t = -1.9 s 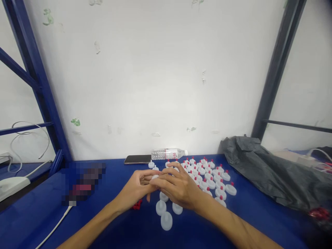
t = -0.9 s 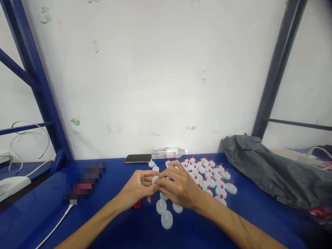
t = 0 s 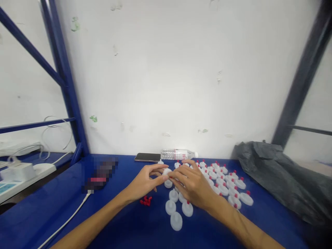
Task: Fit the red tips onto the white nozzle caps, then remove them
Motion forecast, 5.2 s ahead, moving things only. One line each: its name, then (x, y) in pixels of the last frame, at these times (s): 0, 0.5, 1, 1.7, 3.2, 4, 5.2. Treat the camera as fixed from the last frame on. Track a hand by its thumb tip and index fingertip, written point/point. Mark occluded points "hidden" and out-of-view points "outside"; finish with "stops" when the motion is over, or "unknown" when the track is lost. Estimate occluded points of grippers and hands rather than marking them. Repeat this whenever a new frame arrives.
white nozzle cap: (167, 173) (174, 156) (168, 167) (172, 170) hidden hidden hidden
white nozzle cap: hidden (162, 178) (162, 178) (162, 178) (165, 169) (162, 167) (161, 167)
left hand: (169, 177)/(169, 168) (148, 214)/(151, 202) (153, 205)/(152, 201) (156, 194)/(153, 192) (158, 167)/(160, 167) (157, 166)/(158, 168) (156, 163)/(154, 174)
right hand: (173, 178)/(169, 177) (168, 153)/(169, 155) (168, 162)/(170, 163) (171, 163)/(175, 166) (164, 173)/(163, 171) (162, 174)/(157, 163) (158, 173)/(158, 167)

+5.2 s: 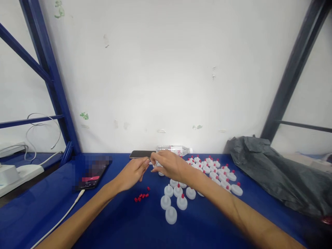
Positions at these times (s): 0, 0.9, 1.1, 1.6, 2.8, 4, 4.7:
white nozzle cap: (156, 164) (150, 173) stops
white nozzle cap: (161, 173) (161, 176) (160, 176) (159, 174) (156, 161) (157, 178) (157, 181)
small red tip: hidden hidden (150, 187) (155, 172) (152, 164) (156, 174) (157, 175)
left hand: (151, 161)/(149, 171) (150, 189)/(151, 189) (152, 188)/(151, 190) (154, 174)/(157, 174) (149, 165)/(150, 171) (155, 175)/(157, 177) (150, 199)/(148, 199)
right hand: (153, 170)/(153, 164) (161, 181)/(166, 174) (161, 181)/(164, 174) (161, 180)/(159, 170) (154, 168)/(152, 160) (171, 184)/(168, 175) (167, 189)/(166, 181)

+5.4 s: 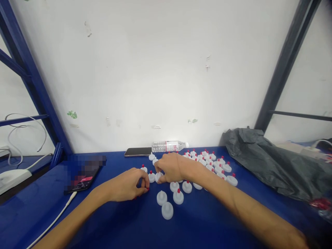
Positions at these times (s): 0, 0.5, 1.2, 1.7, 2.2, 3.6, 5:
white nozzle cap: (159, 177) (157, 169) (156, 163) (153, 160) (151, 162) (158, 169) (159, 173)
small red tip: (147, 189) (150, 170) (150, 163) (150, 163) (146, 164) (158, 164) hidden
small red tip: hidden hidden hidden hidden hidden (143, 194) (143, 162)
left hand: (147, 190)/(148, 191) (148, 171)/(150, 175) (150, 164)/(152, 165) (149, 162)/(150, 166) (146, 163)/(142, 174) (144, 196)/(140, 198) (143, 164)/(145, 164)
right hand: (159, 184)/(161, 173) (156, 174)/(155, 168) (155, 170)/(156, 159) (152, 167)/(152, 155) (149, 170)/(148, 159) (155, 169)/(158, 165) (151, 166)/(149, 165)

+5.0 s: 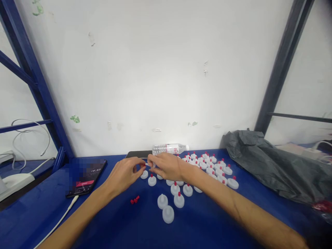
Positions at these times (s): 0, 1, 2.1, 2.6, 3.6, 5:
white nozzle cap: (150, 164) (151, 159) (143, 162) (136, 179) hidden (135, 180)
white nozzle cap: (162, 201) (162, 201) (162, 201) (163, 198) (160, 176) (150, 164)
small red tip: (144, 165) (146, 161) (139, 160) hidden hidden hidden
small red tip: hidden hidden hidden hidden (146, 175) (145, 166)
left hand: (145, 167)/(146, 167) (147, 160)/(146, 171) (141, 159)/(134, 169) (140, 172)/(127, 181) (147, 176)/(147, 178) (145, 164)/(144, 176)
right hand: (152, 169)/(150, 167) (151, 161)/(154, 159) (147, 167)/(147, 162) (165, 195)/(164, 197) (160, 183)/(158, 174) (150, 167)/(145, 163)

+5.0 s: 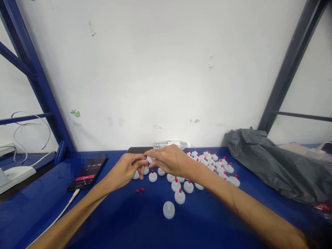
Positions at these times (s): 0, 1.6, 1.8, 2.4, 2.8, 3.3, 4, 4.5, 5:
white nozzle cap: hidden (165, 162) (165, 166) (162, 171) (161, 170) (155, 170) (151, 190) stops
white nozzle cap: (169, 210) (169, 210) (169, 210) (169, 210) (169, 210) (169, 210) (169, 210) (163, 213) (158, 213)
small red tip: (143, 190) (145, 187) (148, 183) (157, 170) (155, 169) (153, 170) (150, 184) stops
small red tip: (137, 191) (137, 191) (137, 191) hidden hidden hidden hidden hidden (145, 171)
left hand: (146, 160)/(145, 171) (146, 187)/(147, 187) unknown
right hand: (151, 163)/(146, 158) (166, 167)/(161, 164) (163, 171)/(158, 160) (161, 176)/(156, 164) (160, 175)/(155, 165) (158, 174)/(155, 173) (153, 208)/(169, 199) (147, 217)/(161, 201) (151, 228)/(160, 206)

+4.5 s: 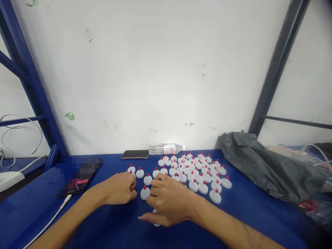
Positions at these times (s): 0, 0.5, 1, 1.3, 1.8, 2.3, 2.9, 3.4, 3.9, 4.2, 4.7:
white nozzle cap: (157, 217) (152, 217) (148, 195) (152, 180) (154, 179) (155, 178) (156, 175) (156, 175) (156, 174) hidden hidden
small red tip: hidden (140, 175) (143, 172) (143, 173) (148, 177) (148, 178) (150, 175) (150, 177) (151, 177) (152, 174) (153, 180)
left hand: (130, 192)/(128, 195) (139, 179)/(135, 185) (142, 173)/(145, 176) (145, 174)/(145, 177) (150, 179)/(144, 180) (150, 180)/(144, 182) (150, 178)/(146, 179) (149, 179)/(145, 179) (151, 179)/(148, 182) (150, 175)/(144, 175) (153, 183)/(156, 162)
right hand: (140, 222)/(155, 204) (144, 232)/(154, 210) (145, 204)/(148, 193) (151, 186)/(149, 177) (153, 183)/(153, 176) (155, 181)/(155, 175) (156, 178)/(154, 170) (156, 179)/(153, 171) (160, 174)/(150, 166) (152, 190)/(146, 166) (151, 187)/(147, 176)

